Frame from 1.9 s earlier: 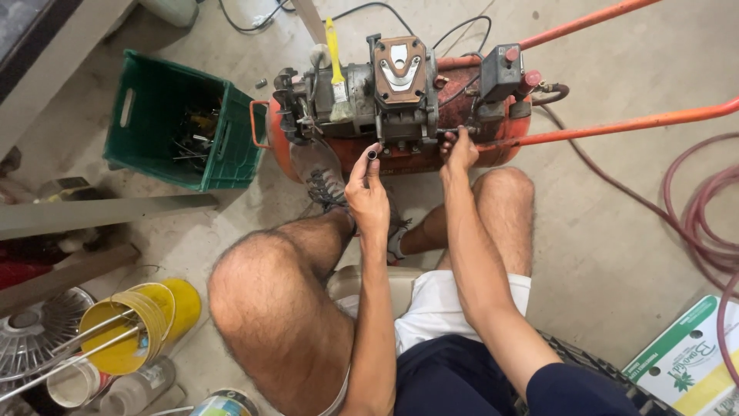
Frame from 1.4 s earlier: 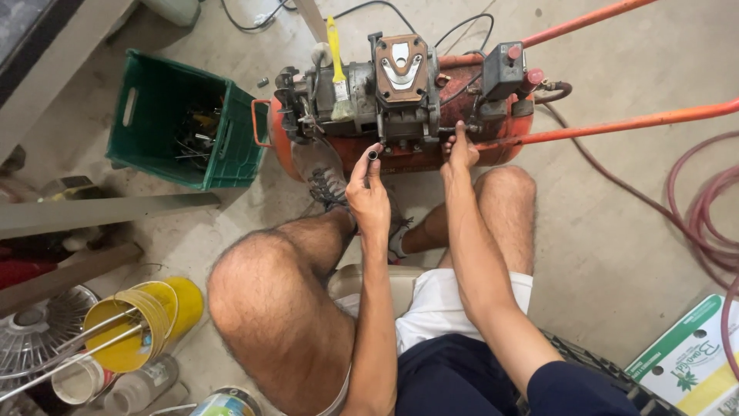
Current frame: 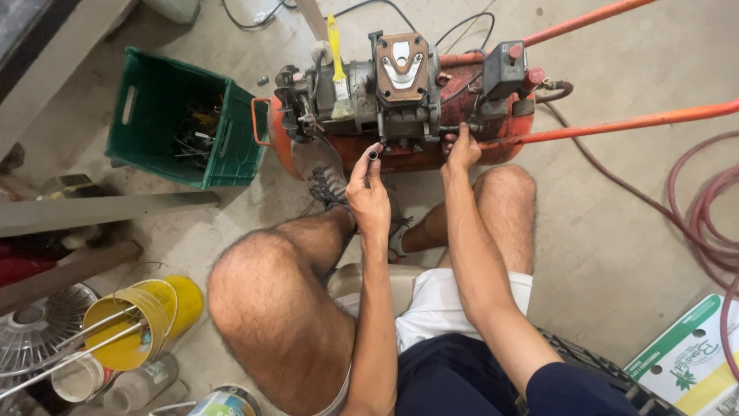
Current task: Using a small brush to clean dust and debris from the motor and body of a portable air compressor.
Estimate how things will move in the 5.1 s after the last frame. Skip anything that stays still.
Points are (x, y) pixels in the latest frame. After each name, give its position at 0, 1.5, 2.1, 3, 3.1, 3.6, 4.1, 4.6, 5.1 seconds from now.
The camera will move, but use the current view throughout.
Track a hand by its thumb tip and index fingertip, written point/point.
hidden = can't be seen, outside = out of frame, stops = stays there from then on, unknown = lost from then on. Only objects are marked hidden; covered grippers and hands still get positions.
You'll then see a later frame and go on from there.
thin metal tube with socket end: (369, 169) (368, 168) (369, 169) (368, 171) (368, 171) (368, 170) (359, 172) (362, 187) (346, 195)
left hand: (377, 160)/(378, 146) (375, 159)/(378, 144) (376, 160)/(379, 145) (376, 161)/(378, 146) (377, 162)/(379, 146) (376, 161)/(379, 146) (365, 162)/(374, 153) (363, 179)/(377, 175) (347, 189)/(357, 181)
right hand: (465, 124)/(460, 133) (463, 123)/(458, 133) (461, 122)/(457, 134) (460, 123)/(457, 130) (461, 122)/(457, 132) (460, 120)/(456, 131) (440, 125)/(443, 133) (437, 120)/(443, 125) (446, 128)/(448, 134)

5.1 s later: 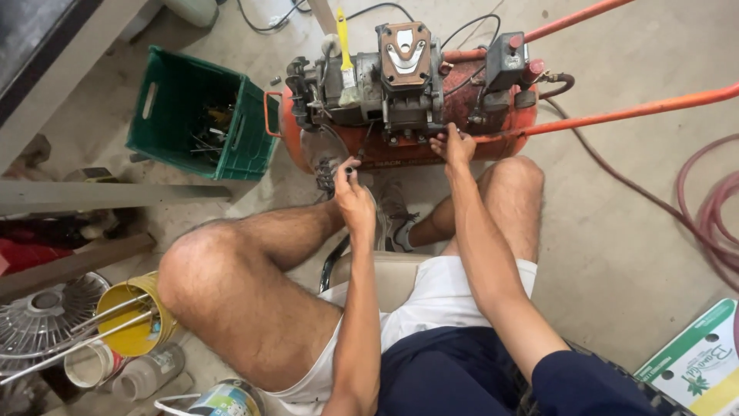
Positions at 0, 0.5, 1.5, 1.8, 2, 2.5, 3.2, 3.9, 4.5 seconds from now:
small yellow-handled paintbrush: (345, 58) (345, 58) (345, 58) (345, 58) (345, 58) (345, 58) (340, 48) (323, 53) (374, 159)
thin metal tube with socket end: (350, 177) (356, 181) (355, 176) (358, 177) (359, 175) (347, 181) (334, 187) (350, 184) (358, 177)
left hand: (351, 172)/(360, 163) (359, 191)/(353, 184) (355, 185)/(349, 182) (362, 191)/(353, 188) (360, 189)/(356, 188) (349, 197)/(352, 195) (334, 203)/(331, 197) (348, 204)/(360, 203) (360, 201)/(372, 205)
right hand: (449, 124)/(451, 131) (452, 123)/(453, 131) (454, 124)/(456, 130) (450, 126)/(456, 127) (449, 126)/(456, 125) (497, 67)/(500, 64) (320, 74)/(340, 60) (311, 81)/(318, 67) (356, 176)/(354, 165)

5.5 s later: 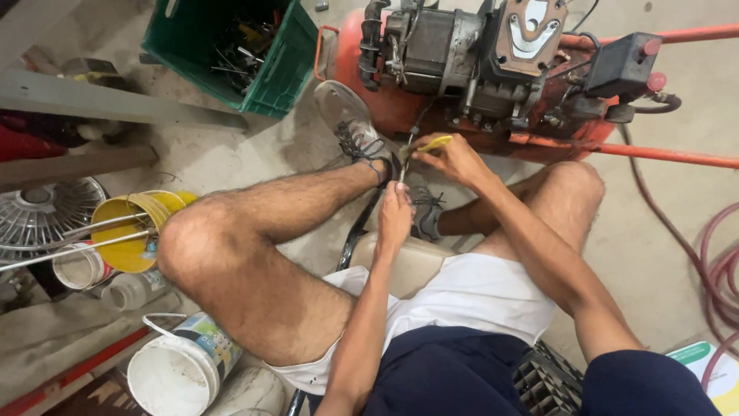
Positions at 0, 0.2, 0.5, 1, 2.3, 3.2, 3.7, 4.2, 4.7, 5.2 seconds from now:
small yellow-handled paintbrush: (425, 147) (433, 145) (438, 143) (446, 154) (427, 137) (440, 151) stops
right hand: (414, 161)/(414, 151) (415, 165)/(415, 154) (424, 160)/(421, 149) (419, 178)/(416, 169) (414, 161)/(414, 148) (414, 165)/(422, 155) (413, 161)/(419, 151) (414, 164)/(419, 152) (414, 172)/(418, 159) (413, 172)/(418, 158)

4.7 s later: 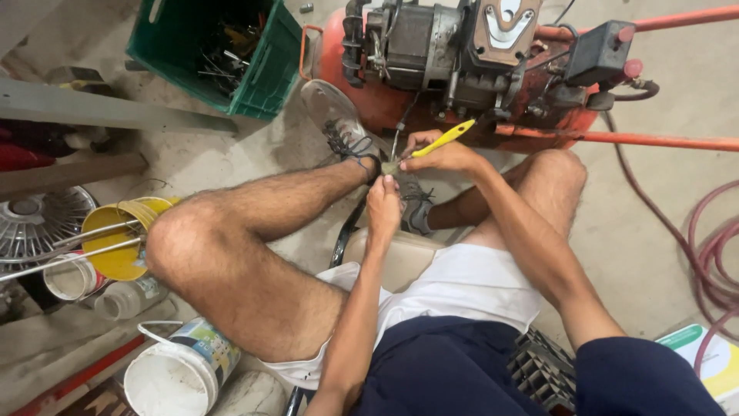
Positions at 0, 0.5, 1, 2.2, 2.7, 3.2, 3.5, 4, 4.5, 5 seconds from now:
small yellow-handled paintbrush: (430, 147) (429, 145) (430, 142) (373, 155) (377, 105) (452, 147) (456, 144) (460, 159) (484, 158) (468, 161)
thin metal tube with socket end: (393, 155) (392, 154) (393, 158) (408, 181) (401, 169) (406, 164) (403, 163) (411, 155) hidden hidden
left hand: (386, 178)/(398, 192) (386, 179)/(397, 192) (388, 181)/(397, 195) (411, 180)/(418, 191) (407, 189)/(415, 198) (404, 191)/(412, 193) (401, 191)/(408, 193) (417, 175)/(417, 162) (409, 57)/(401, 50) (452, 34)/(436, 24)
right hand: (403, 169)/(407, 156) (402, 169)/(407, 155) (401, 168)/(403, 154) (390, 171)/(398, 159) (378, 138)/(397, 125) (444, 172)/(447, 169) (450, 166)/(457, 172) (451, 182)/(456, 180) (462, 156)/(464, 141) (453, 153)/(455, 133)

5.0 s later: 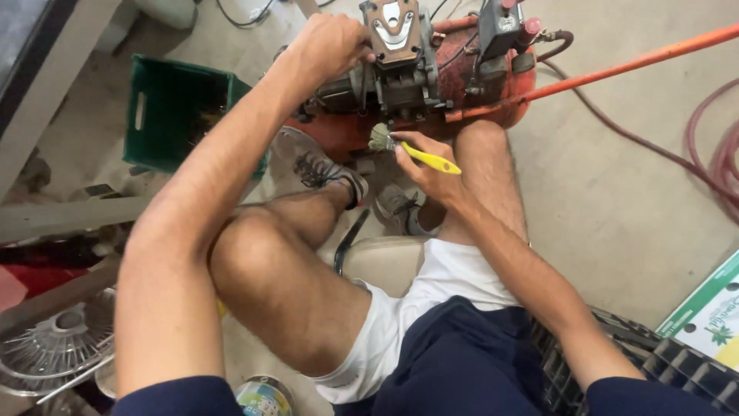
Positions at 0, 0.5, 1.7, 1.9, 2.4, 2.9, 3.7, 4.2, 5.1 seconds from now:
small yellow-handled paintbrush: (416, 154) (392, 151) (386, 151) (391, 151) (395, 149) (399, 150) (391, 147) stops
left hand: (369, 50)/(352, 48) (400, 56)/(403, 53) (417, 66)/(396, 65) (415, 66)/(397, 66) (411, 66)/(394, 67) stops
right hand: (399, 152)/(395, 133) (385, 147)/(382, 126) (377, 142)/(377, 131) (384, 135)/(382, 122) (384, 129)/(381, 118) (389, 128)/(384, 116) (384, 133)/(380, 124) (376, 147)/(373, 136) (374, 135)/(371, 121)

